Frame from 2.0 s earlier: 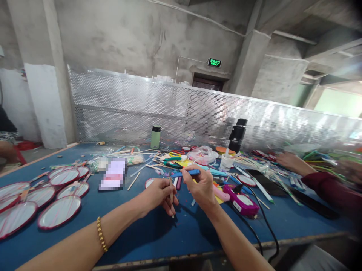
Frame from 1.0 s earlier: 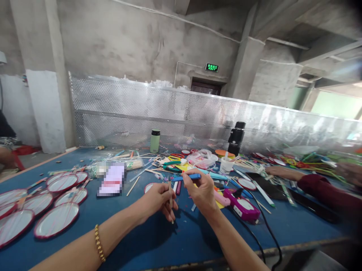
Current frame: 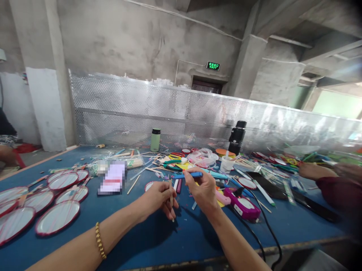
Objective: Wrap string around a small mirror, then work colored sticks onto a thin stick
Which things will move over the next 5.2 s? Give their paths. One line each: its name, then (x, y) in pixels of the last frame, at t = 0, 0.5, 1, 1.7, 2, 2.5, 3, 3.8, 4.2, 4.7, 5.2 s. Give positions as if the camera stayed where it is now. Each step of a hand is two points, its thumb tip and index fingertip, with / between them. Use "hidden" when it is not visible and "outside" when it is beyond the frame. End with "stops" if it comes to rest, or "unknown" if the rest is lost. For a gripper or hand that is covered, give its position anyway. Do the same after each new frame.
thin wooden stick: (171, 199) (171, 199) (171, 199) (165, 189) (164, 188) (166, 189) (164, 184) (174, 194) (176, 198) stops
blue marker: (188, 175) (188, 175) (188, 175) (195, 172) (186, 181) (187, 195) stops
white marker with pink end: (176, 185) (176, 185) (176, 185) (176, 185) (176, 185) (176, 185) (187, 183) (207, 179) (202, 188) (196, 190) (196, 190)
left hand: (181, 189)/(176, 195) (180, 189)/(176, 195) (181, 190)/(176, 196) (173, 180)/(171, 187) (171, 182)/(170, 187) (175, 185)/(172, 191) (170, 177)/(167, 186) (183, 194)/(177, 196) (186, 200)/(179, 201) (188, 202)/(181, 204) (188, 201)/(182, 204)
right hand: (185, 172)/(185, 177) (185, 173)/(184, 177) (184, 173)/(184, 177) (191, 170)/(188, 168) (188, 190)/(185, 193) (186, 180)/(184, 182) (172, 183)/(174, 189) (202, 175)/(200, 177) (198, 182)/(195, 188) (192, 186)/(189, 189) (191, 187)/(189, 189)

